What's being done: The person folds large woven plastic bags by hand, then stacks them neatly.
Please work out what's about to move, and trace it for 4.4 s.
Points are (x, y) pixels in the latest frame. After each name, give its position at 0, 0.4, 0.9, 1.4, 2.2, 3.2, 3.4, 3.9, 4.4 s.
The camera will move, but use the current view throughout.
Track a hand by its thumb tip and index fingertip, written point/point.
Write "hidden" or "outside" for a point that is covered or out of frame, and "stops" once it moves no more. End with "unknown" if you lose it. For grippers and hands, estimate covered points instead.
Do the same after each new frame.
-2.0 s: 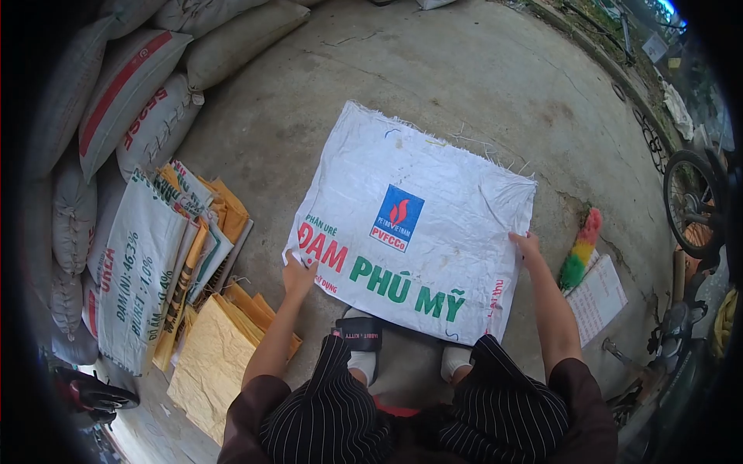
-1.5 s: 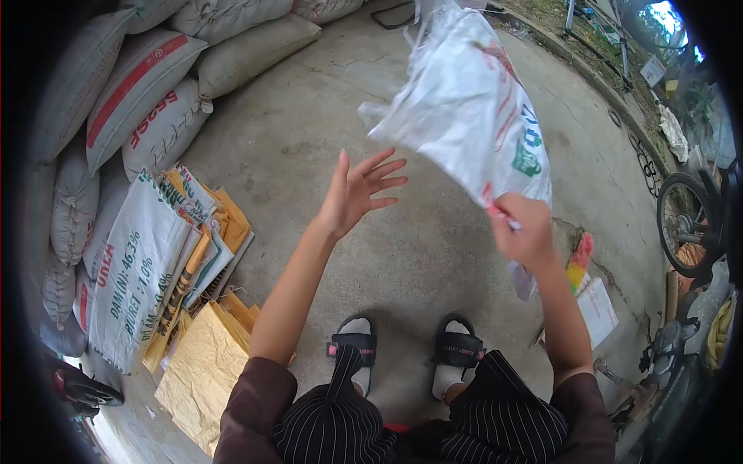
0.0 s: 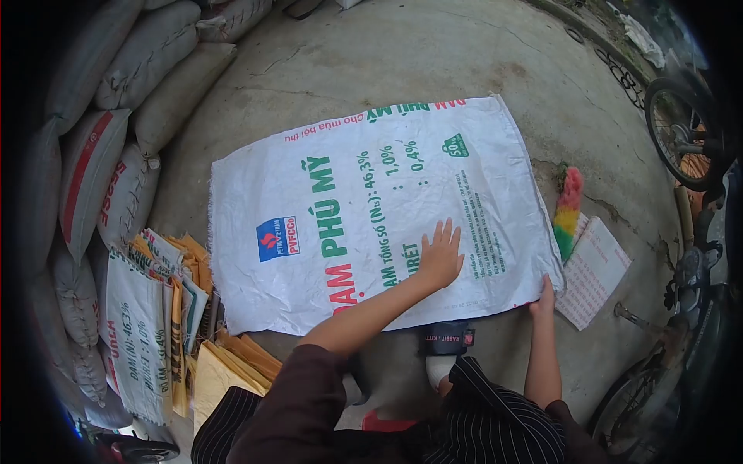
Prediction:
white woven Đạm Phú Mỹ bag: (377, 215) (368, 219) (347, 219) (346, 220) (338, 224) (340, 222) (348, 213) (363, 212) (364, 215)
left hand: (457, 260)/(452, 232) (455, 247)/(453, 223) (369, 252)/(378, 246) (374, 213)/(355, 203) (235, 288)/(217, 287) (258, 279)/(252, 259) (333, 268)/(320, 243) (367, 282)/(352, 255) (340, 268)/(322, 242)
right hand: (545, 273)/(542, 273) (458, 296)/(465, 284) (412, 322)/(397, 300) (423, 291)/(423, 263) (445, 278)/(444, 250) (309, 296)/(300, 276) (321, 296)/(309, 279) (386, 265)/(385, 241) (346, 250)/(340, 220)

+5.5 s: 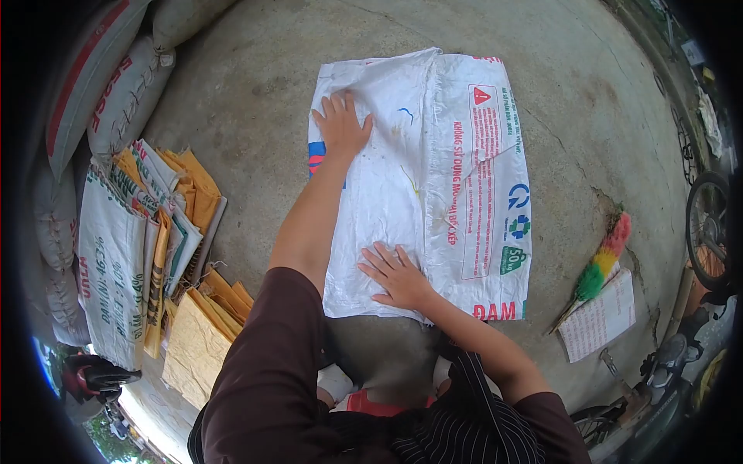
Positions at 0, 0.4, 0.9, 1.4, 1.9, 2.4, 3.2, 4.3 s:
white woven Đạm Phú Mỹ bag: (424, 186) (424, 166) (412, 170) (411, 167) (414, 177) (417, 181) (417, 201) (412, 198)
left hand: (367, 115)/(346, 90) (353, 49)/(344, 43) (357, 58)/(343, 54) (346, 67)/(344, 40) (367, 155)/(386, 138) (316, 263)/(334, 245) (318, 290)/(311, 283) (351, 249)/(372, 228)
right hand: (376, 297)/(363, 263) (377, 292)/(363, 259) (377, 293)/(362, 262) (383, 284)/(379, 241) (530, 248)/(519, 225) (523, 266)/(513, 246) (538, 276)/(537, 277) (465, 243)/(474, 215)

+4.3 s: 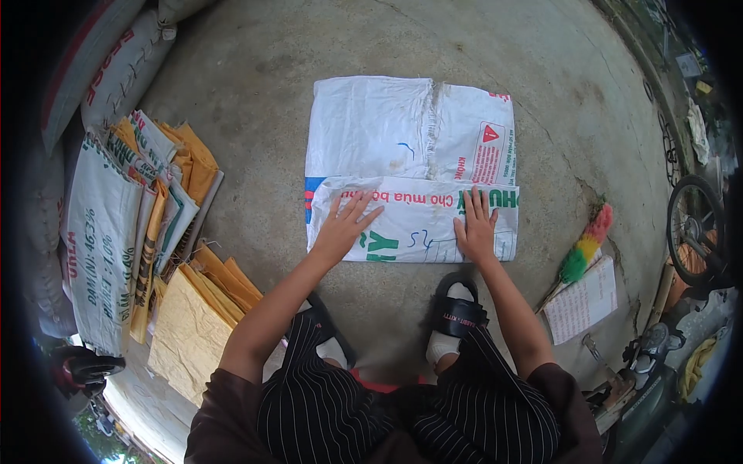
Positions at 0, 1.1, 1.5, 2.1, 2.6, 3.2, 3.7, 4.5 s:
white woven Đạm Phú Mỹ bag: (411, 174) (411, 184) (410, 186) (405, 239) (396, 243) (396, 243) (400, 234) (398, 233)
left hand: (351, 221)/(373, 200) (316, 187)/(315, 170) (311, 187)/(311, 167) (293, 220)/(314, 212) (290, 219)/(310, 206) (383, 265)/(393, 222) (372, 250)/(389, 222) (392, 252)/(405, 226)
right hand: (459, 219)/(467, 193) (500, 208)/(504, 197) (506, 217)/(507, 208) (513, 224)/(511, 236) (463, 263)/(456, 227) (483, 249)/(501, 251) (501, 218)/(497, 216) (425, 239)/(429, 209)

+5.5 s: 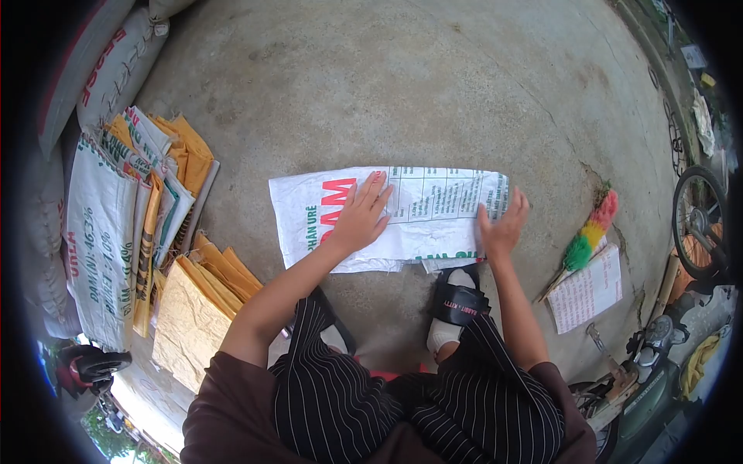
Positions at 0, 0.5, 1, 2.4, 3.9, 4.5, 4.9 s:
white woven Đạm Phú Mỹ bag: (395, 217) (388, 225) (316, 229) (310, 221) (640, 312) (614, 313) (618, 318)
left hand: (389, 220)/(394, 187) (387, 224)/(397, 199) (357, 292)/(356, 273) (331, 233)/(313, 199) (335, 259)/(327, 224) (315, 277)/(309, 248) (317, 280)/(316, 252)
right hand: (484, 207)/(514, 192) (477, 218)/(470, 209) (279, 238)/(293, 236) (326, 227)/(328, 189) (600, 322)/(600, 302) (583, 313)/(591, 329) (589, 278)/(615, 280)

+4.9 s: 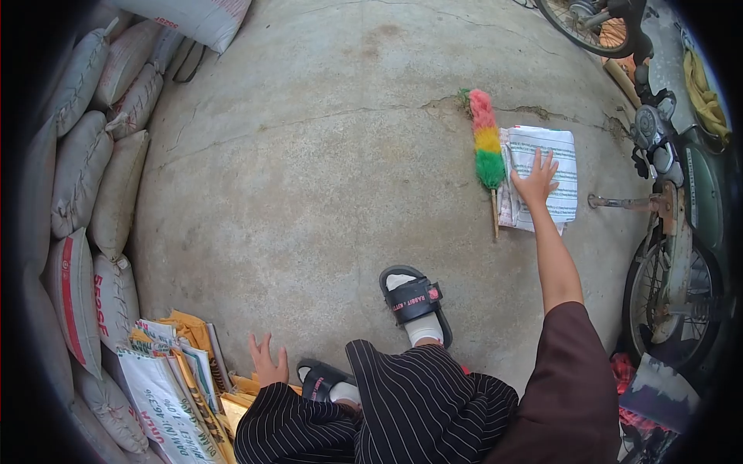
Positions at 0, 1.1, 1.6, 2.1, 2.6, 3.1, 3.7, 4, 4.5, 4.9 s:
white woven Đạm Phú Mỹ bag: (542, 177) (542, 182) (539, 193) stops
yellow woven urea bag: (234, 412) (234, 412) (234, 412) outside (226, 452) (288, 281) (211, 301) (156, 350) (249, 293) (281, 212)
left hand: (281, 351)/(267, 335) (286, 363)/(272, 349) (309, 444)/(282, 448) (289, 435)/(270, 433) (222, 433)/(225, 432) (375, 348)/(381, 338) (232, 317)/(256, 283) (158, 363)/(157, 341) (244, 352)/(242, 353) (247, 275)/(246, 272)
right hand: (512, 175)/(537, 148) (509, 177)/(518, 178) (532, 199)/(553, 199) (449, 215)/(464, 198) (248, 337)/(264, 331) (402, 180)/(378, 192) (252, 307)/(253, 294) (243, 439)/(241, 417) (340, 259)/(347, 243) (380, 140)/(381, 130)

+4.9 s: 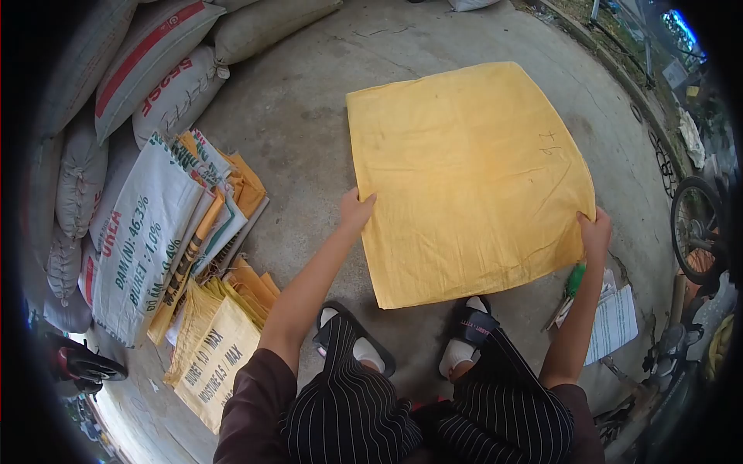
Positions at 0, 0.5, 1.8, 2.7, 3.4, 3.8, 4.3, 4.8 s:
yellow woven urea bag: (470, 186) (491, 200) (410, 201) (454, 196) (445, 197) (441, 198) (448, 195) (475, 205)
left hand: (372, 197)/(369, 193) (465, 185)/(450, 183) (295, 202)/(294, 174) (459, 285)/(467, 264) (296, 225)/(277, 228) (283, 244)/(255, 251) (273, 227)/(273, 219) (433, 277)/(432, 266)
right hand: (578, 215)/(580, 208) (484, 235)/(480, 213) (595, 228)/(603, 226) (485, 289)/(484, 270) (477, 293)/(483, 275) (506, 255)/(521, 237) (458, 247)/(471, 219) (444, 219)/(425, 217)

